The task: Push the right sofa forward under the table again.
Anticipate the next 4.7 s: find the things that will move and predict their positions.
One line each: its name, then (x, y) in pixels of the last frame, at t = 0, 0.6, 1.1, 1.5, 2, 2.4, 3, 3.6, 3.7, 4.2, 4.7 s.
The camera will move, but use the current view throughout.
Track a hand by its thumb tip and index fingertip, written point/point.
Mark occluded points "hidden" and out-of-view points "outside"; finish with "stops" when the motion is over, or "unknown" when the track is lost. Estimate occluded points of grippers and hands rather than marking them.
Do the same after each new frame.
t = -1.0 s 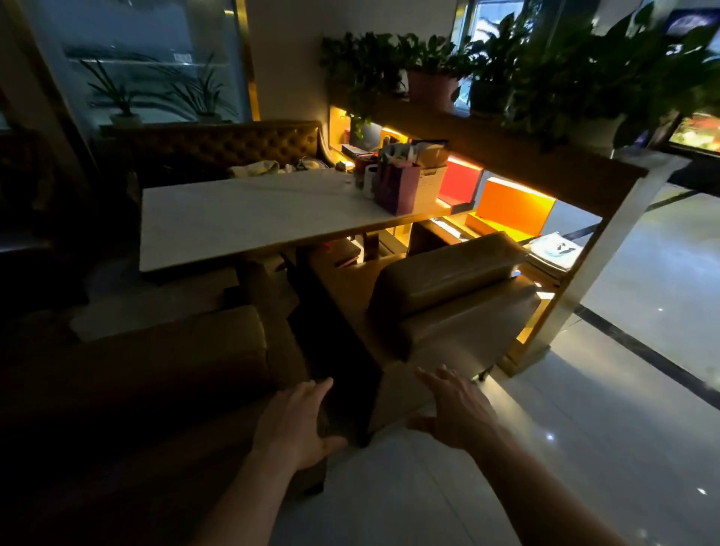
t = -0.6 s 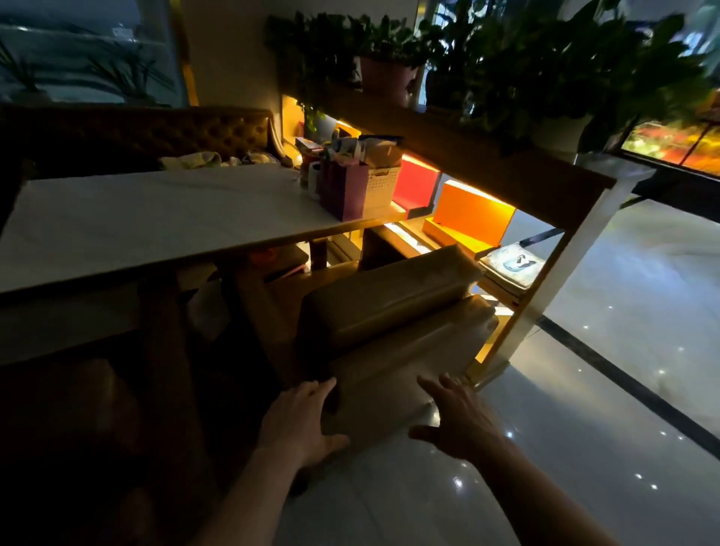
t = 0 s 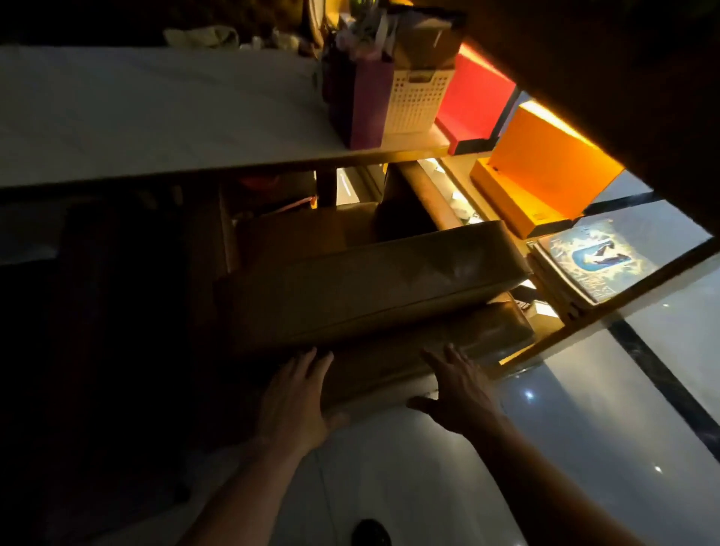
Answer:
brown leather sofa chair: (371, 298) (377, 293) (360, 325) (339, 386) (330, 337) (328, 323) (328, 333) (325, 335) (325, 335) (321, 335) (312, 341)
left hand: (350, 406)/(328, 342) (347, 402)/(320, 353) (315, 462)/(285, 410) outside/(248, 509) (266, 483)/(239, 425) (269, 456)/(240, 403) (273, 471)/(242, 416) (271, 465)/(241, 410) (271, 465)/(241, 411) (269, 463)/(243, 407) (254, 499)/(238, 441)
right hand: (404, 398)/(423, 338) (401, 383)/(409, 323) (376, 439)/(387, 373) (351, 532)/(367, 447) (335, 461)/(349, 390) (338, 443)/(352, 376) (340, 450)/(354, 385) (342, 452)/(354, 383) (344, 451)/(355, 382) (336, 446)/(350, 376) (343, 461)/(349, 415)

